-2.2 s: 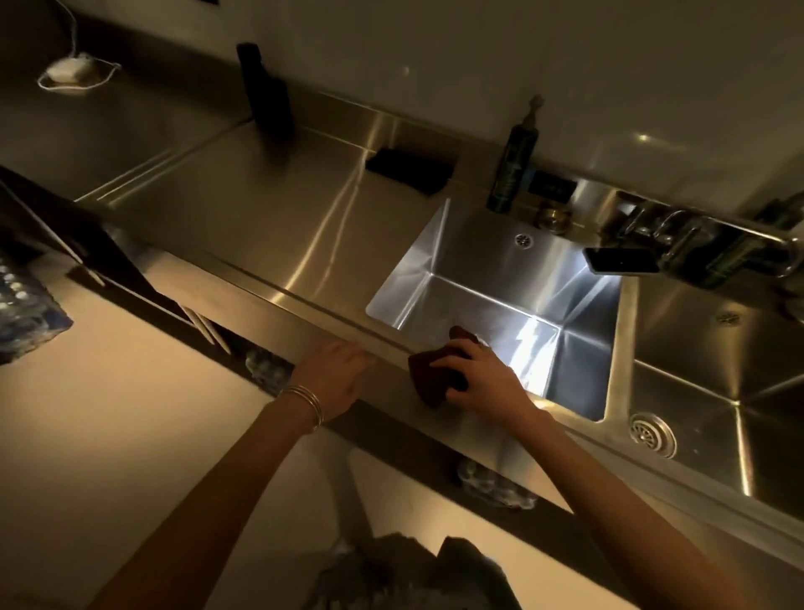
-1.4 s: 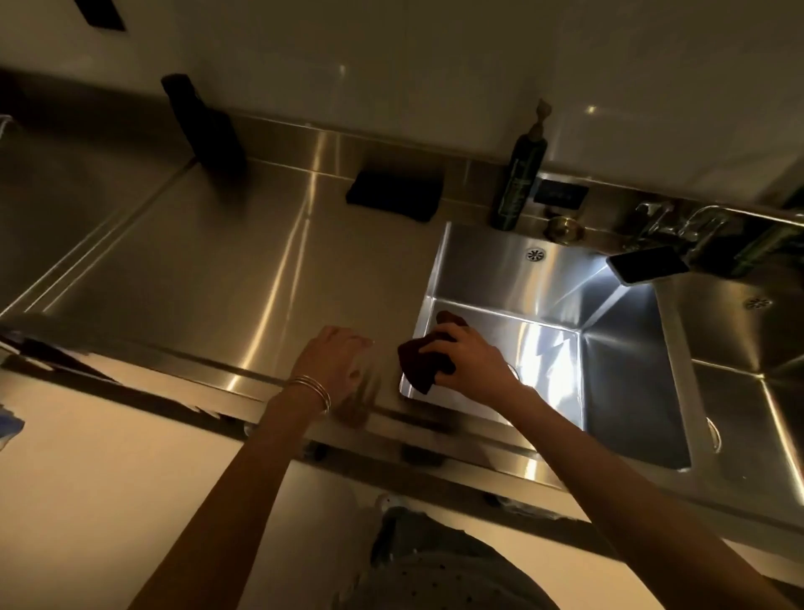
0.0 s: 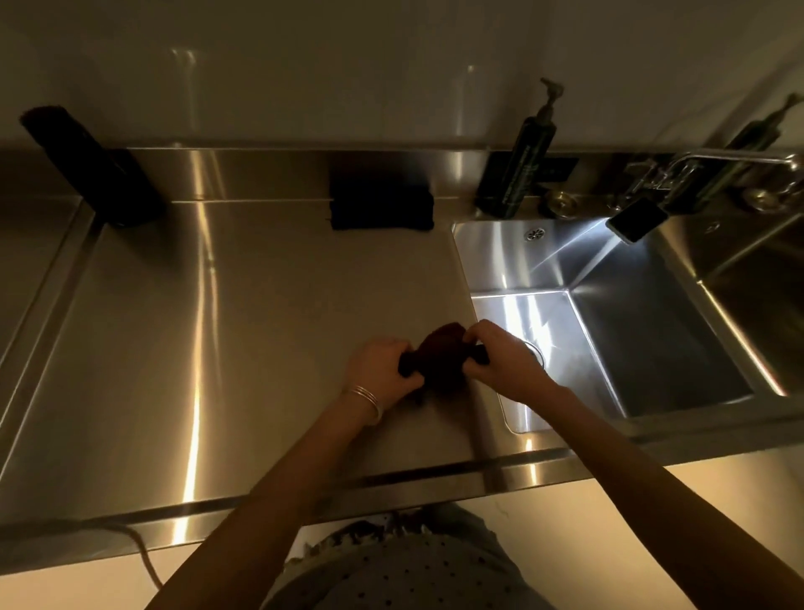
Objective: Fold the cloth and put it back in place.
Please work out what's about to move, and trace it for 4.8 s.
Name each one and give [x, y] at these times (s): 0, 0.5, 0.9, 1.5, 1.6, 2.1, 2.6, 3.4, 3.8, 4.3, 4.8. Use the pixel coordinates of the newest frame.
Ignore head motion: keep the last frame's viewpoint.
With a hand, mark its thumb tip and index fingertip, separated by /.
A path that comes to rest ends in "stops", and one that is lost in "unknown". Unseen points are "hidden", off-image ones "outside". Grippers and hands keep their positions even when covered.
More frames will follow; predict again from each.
dark red cloth: [443, 353] [403, 361] [405, 359] [409, 352] [410, 352] [409, 321] [410, 341] [405, 339] [406, 331] stops
left hand: [419, 370]/[408, 354] [359, 316]/[356, 311] [394, 337]/[405, 313] [394, 377]/[404, 339] [400, 375]/[400, 332] [389, 260]/[394, 252] [421, 307]/[421, 270] [403, 287]/[406, 265] [402, 258]/[405, 258] [379, 230]/[380, 233] [399, 253]/[398, 248]
right hand: [465, 363]/[467, 343] [434, 325]/[437, 314] [446, 335]/[446, 313] [451, 371]/[447, 360] [455, 345]/[456, 335] [477, 256]/[471, 249] [473, 262]/[470, 259] [425, 277]/[423, 258] [444, 288]/[439, 281] [408, 243]/[411, 229] [459, 260]/[461, 255]

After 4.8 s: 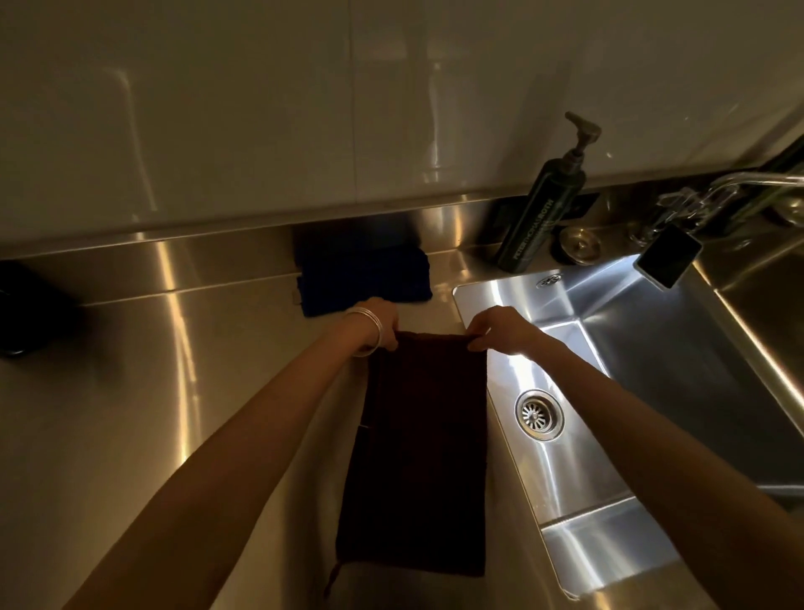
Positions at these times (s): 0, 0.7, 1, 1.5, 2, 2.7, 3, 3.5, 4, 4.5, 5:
dark red cloth: [418, 450] [416, 460] [419, 458] [414, 471] [416, 457] [422, 486] [421, 488] [416, 486] [409, 436] [385, 323] [363, 280]
left hand: [393, 344]/[391, 332] [353, 491]/[364, 478] [359, 518]/[371, 502] [386, 448]/[392, 431] [380, 424]/[382, 408] [358, 546]/[368, 530] [349, 574]/[360, 558] [365, 487]/[361, 449] [357, 442]/[346, 416] [332, 322]/[313, 307] [310, 280]/[304, 261]
right hand: [470, 347]/[469, 335] [473, 511]/[463, 496] [491, 553]/[478, 539] [471, 454]/[464, 441] [465, 432]/[458, 411] [490, 544]/[477, 528] [488, 553]/[476, 545] [473, 489]/[477, 466] [462, 445]/[466, 419] [431, 304]/[450, 292] [408, 265]/[408, 249]

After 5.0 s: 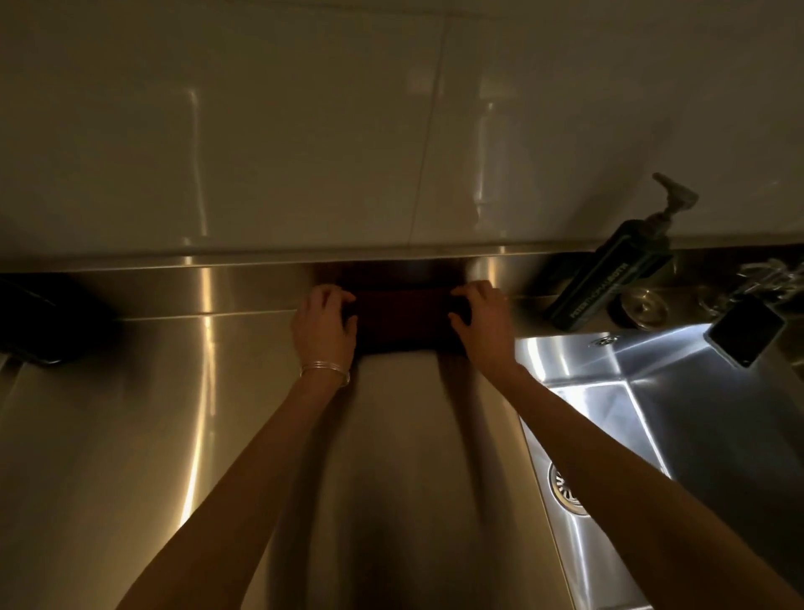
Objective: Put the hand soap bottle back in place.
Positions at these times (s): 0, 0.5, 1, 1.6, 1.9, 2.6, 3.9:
dark red cloth: [402, 317] [421, 313] [402, 310] stops
dark green pump soap bottle: [609, 272] [609, 272] [609, 272] [597, 270] [552, 270] [516, 275] [516, 275]
left hand: [351, 318]/[347, 297] [417, 349]/[428, 326] [576, 393]/[580, 367] [554, 366]/[545, 339] [506, 376]/[500, 350] [522, 360]/[515, 335] outside
right hand: [456, 312]/[457, 294] [565, 396]/[566, 375] [695, 400]/[698, 377] [595, 266]/[617, 226] [560, 268]/[572, 221] [574, 302]/[589, 236] outside

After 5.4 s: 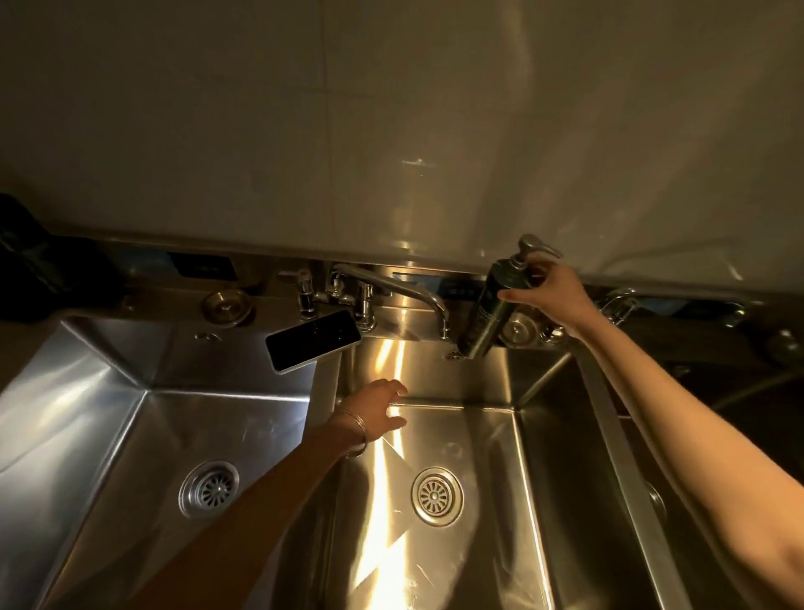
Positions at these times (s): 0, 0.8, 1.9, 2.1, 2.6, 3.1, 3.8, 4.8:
dark green pump soap bottle: [491, 308] [330, 404] [45, 418] outside outside [78, 263] [76, 281] [107, 255]
left hand: [404, 417]/[404, 390] [300, 502]/[291, 432] [12, 537]/[20, 453] outside outside [54, 324]/[66, 293] [36, 336]/[50, 306] [92, 286]/[88, 294]
right hand: [500, 297]/[509, 265] [275, 403]/[309, 349] outside outside outside outside/[15, 204] outside/[12, 224] [33, 220]/[42, 193]

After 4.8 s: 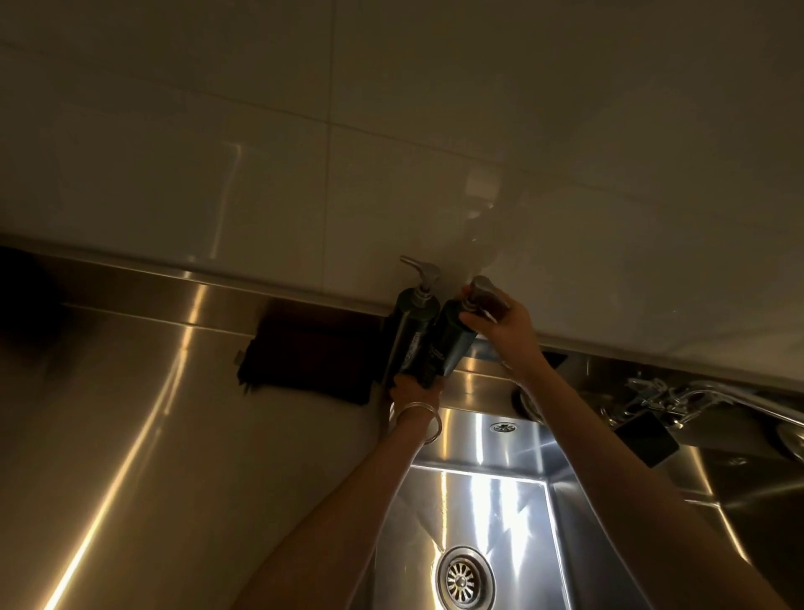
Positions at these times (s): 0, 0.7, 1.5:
left hand: [444, 377]/[412, 377] [411, 367]/[385, 347] [408, 357]/[385, 333]
right hand: [460, 322]/[467, 294] [453, 345]/[465, 304] [449, 347]/[461, 306]

